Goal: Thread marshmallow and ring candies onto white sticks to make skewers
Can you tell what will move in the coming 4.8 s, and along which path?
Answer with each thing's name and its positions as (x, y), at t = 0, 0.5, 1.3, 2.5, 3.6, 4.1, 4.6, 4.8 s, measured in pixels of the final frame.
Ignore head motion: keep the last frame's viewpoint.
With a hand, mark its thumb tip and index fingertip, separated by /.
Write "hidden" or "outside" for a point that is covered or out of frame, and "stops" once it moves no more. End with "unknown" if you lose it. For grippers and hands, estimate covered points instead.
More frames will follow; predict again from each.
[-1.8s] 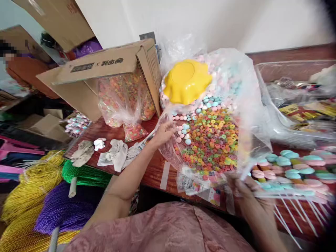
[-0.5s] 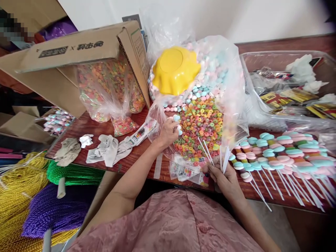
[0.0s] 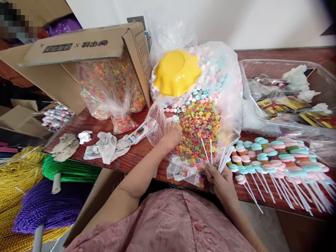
bunch of white sticks: (216, 157) (208, 159) (196, 162) (198, 166) (230, 162) (211, 170) (204, 173) (200, 172)
white skewer stick: hidden hidden (185, 156) (186, 160) (217, 156) (203, 163) (196, 164) (195, 163)
pink and white marshmallow: hidden (173, 135) (173, 143) (178, 146) (216, 150) (199, 158) (193, 159) (192, 159)
orange ring candy: hidden hidden hidden hidden hidden (191, 146) (185, 150) (185, 150)
left hand: (178, 133)/(181, 132) (175, 137)/(175, 131) (176, 147)/(174, 143) (182, 150)/(180, 142) (193, 148)/(191, 149) (192, 147)/(188, 143) (187, 152)/(184, 147) (185, 153)/(185, 149)

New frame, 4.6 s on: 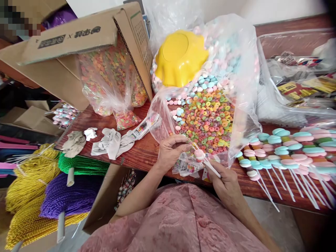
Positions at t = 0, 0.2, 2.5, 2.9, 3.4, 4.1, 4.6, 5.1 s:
bunch of white sticks: (212, 169) (208, 168) (219, 165) (219, 167) (216, 170) (210, 163) (208, 166) (205, 162)
white skewer stick: (203, 160) (202, 159) (209, 156) (209, 157) (207, 159) (200, 158) (200, 156) (197, 156)
pink and white marshmallow: (200, 155) (198, 154) (206, 152) (206, 153) (203, 156) (197, 153) (197, 153) (194, 150)
blue and pink marshmallow: hidden hidden hidden (178, 129) (183, 135) (184, 138) (185, 140) (186, 137)
orange ring candy: (191, 145) (191, 145) (203, 146) (202, 148) (200, 150) (194, 149) (192, 146) (191, 144)
left hand: (193, 147)/(189, 142) (190, 148)/(191, 144) (181, 132)/(185, 130) (176, 129)/(180, 128) (184, 134)/(182, 123) (185, 143)/(182, 136) (182, 147)/(193, 142) (186, 146)/(177, 129)
right hand: (210, 171)/(199, 163) (208, 171)/(198, 162) (210, 167)/(205, 164) (211, 168)/(205, 165) (210, 171)/(203, 165) (202, 167)/(203, 177) (204, 167)/(196, 162) (197, 162)/(198, 172)

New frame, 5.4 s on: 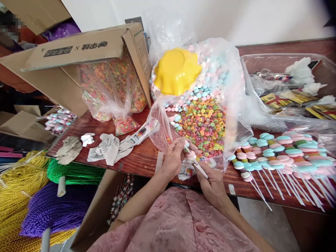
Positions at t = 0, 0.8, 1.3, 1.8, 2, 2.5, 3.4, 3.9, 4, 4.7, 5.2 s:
bunch of white sticks: (201, 170) (241, 168) (231, 167) (229, 169) (225, 167) (224, 169) (207, 175) (201, 174) (201, 177) (206, 178) (202, 175)
white skewer stick: (194, 160) (226, 159) (217, 160) (215, 161) (213, 161) (213, 162) (199, 164) stops
pink and white marshmallow: (191, 155) (225, 155) (215, 156) (214, 157) (211, 157) (210, 157) (195, 160) (192, 161) (192, 162) (195, 160) (193, 159)
blue and pink marshmallow: (186, 145) (223, 144) (213, 146) (211, 147) (208, 147) (206, 147) (188, 151) (185, 153) (184, 154) (188, 152) (187, 151)
red-orange ring candy: hidden hidden hidden hidden hidden (178, 142) (177, 143) (180, 148) (179, 150) (182, 146) hidden
left hand: (184, 139)/(189, 143) (171, 137)/(171, 136) (173, 138)/(176, 139) (173, 145)/(175, 147) (173, 148)/(176, 149) (174, 147)/(179, 151) (177, 146)/(175, 143) (183, 152)/(181, 148) (182, 153)/(181, 149) (180, 148)/(180, 139) (184, 141)/(190, 144)
right hand: (197, 169)/(191, 165) (222, 164)/(220, 166) (215, 166)/(215, 176) (214, 167)/(214, 176) (212, 168)/(210, 174) (211, 168)/(207, 164) (201, 172)/(195, 164) (205, 174)/(194, 167) (203, 174)/(194, 169) (202, 171)/(199, 172) (201, 171)/(195, 171)

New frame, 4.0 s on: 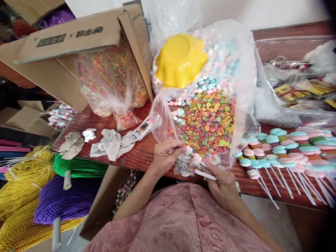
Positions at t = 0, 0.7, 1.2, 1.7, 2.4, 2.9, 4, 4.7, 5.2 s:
bunch of white sticks: (205, 174) (211, 176) (206, 172) (206, 174) (231, 165) (226, 165) (218, 168) (204, 170) (216, 166)
white skewer stick: (202, 164) (205, 162) (203, 162) (193, 157) (218, 155) (216, 157) (213, 159) (204, 161) (211, 159)
pink and white marshmallow: (196, 159) (199, 156) (197, 156) (196, 162) (216, 152) (213, 152) (209, 154) (199, 157) (207, 154)
blue and pink marshmallow: (188, 150) (192, 148) (191, 147) (194, 154) (212, 144) (209, 144) (204, 146) (193, 151) (202, 145)
pink and white marshmallow: hidden hidden hidden hidden hidden (182, 135) (179, 133) (185, 142) (196, 137)
red-orange ring candy: (183, 146) (186, 143) hidden hidden (208, 139) (205, 139) (200, 142) stops
left hand: (186, 150)/(185, 145) (184, 144)/(184, 135) (189, 137)/(194, 141) (190, 145)/(198, 155) (175, 116)/(178, 119) (179, 134)/(181, 137) (180, 130)/(178, 131) (187, 146)/(188, 142) (181, 139)/(185, 132)
right hand: (207, 171)/(198, 166) (207, 168)/(203, 169) (206, 168)/(200, 168) (200, 170)/(195, 176) (217, 162)/(212, 163) (214, 163)/(211, 163) (211, 164)/(207, 164) (208, 169)/(200, 171) (210, 165)/(206, 168)

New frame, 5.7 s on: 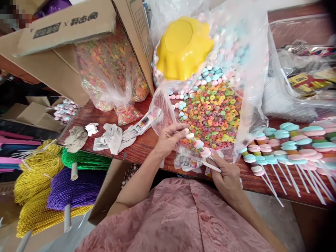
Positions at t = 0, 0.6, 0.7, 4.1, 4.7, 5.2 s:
bunch of white sticks: (212, 166) (210, 169) (213, 168) hidden (205, 162) (204, 165)
white skewer stick: (210, 157) (207, 160) (211, 159) (271, 177) stops
pink and white marshmallow: (205, 153) (202, 154) (206, 155) (260, 158) stops
blue and pink marshmallow: (199, 144) (196, 146) (200, 147) (253, 148) stops
pink and white marshmallow: (190, 135) (188, 139) (192, 140) (248, 137) stops
pink and white marshmallow: hidden hidden hidden (181, 103) (182, 131) (185, 136)
left hand: (186, 132)/(188, 127) (192, 144)/(192, 135) (193, 146)/(194, 138) (182, 103)/(182, 98) (185, 137)/(182, 127) (187, 139)/(187, 134)
right hand: (211, 162)/(205, 164) (210, 165)/(205, 171) (208, 164)/(204, 170) unknown

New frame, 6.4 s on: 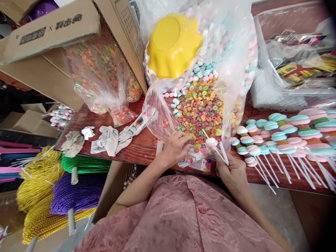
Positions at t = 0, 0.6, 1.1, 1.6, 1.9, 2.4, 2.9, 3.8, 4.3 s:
bunch of white sticks: (223, 154) (218, 155) (216, 156) (217, 156) (213, 156) (205, 158) (204, 165) (228, 159) (223, 160)
pink and white marshmallow: (212, 142) (209, 143) (207, 143) (208, 143) (202, 143) (197, 146) (195, 147) (222, 147) (218, 148)
green ring candy: hidden hidden hidden hidden (191, 132) (187, 137) (189, 142) (217, 143) (213, 145)
left hand: (190, 144)/(191, 141) (186, 137)/(188, 137) (189, 139)/(189, 138) (192, 135)/(193, 136) (189, 132)/(189, 130) (184, 139)/(185, 136) (190, 144)/(191, 142) (174, 95)/(174, 95) (167, 101)/(166, 104)
right hand: (216, 156)/(211, 150) (219, 159)/(210, 154) (219, 161)/(209, 153) (218, 160)/(208, 155) (215, 160)/(204, 152) (214, 163)/(201, 152) (208, 161)/(197, 154) (224, 155)/(218, 147) (222, 155)/(216, 150)

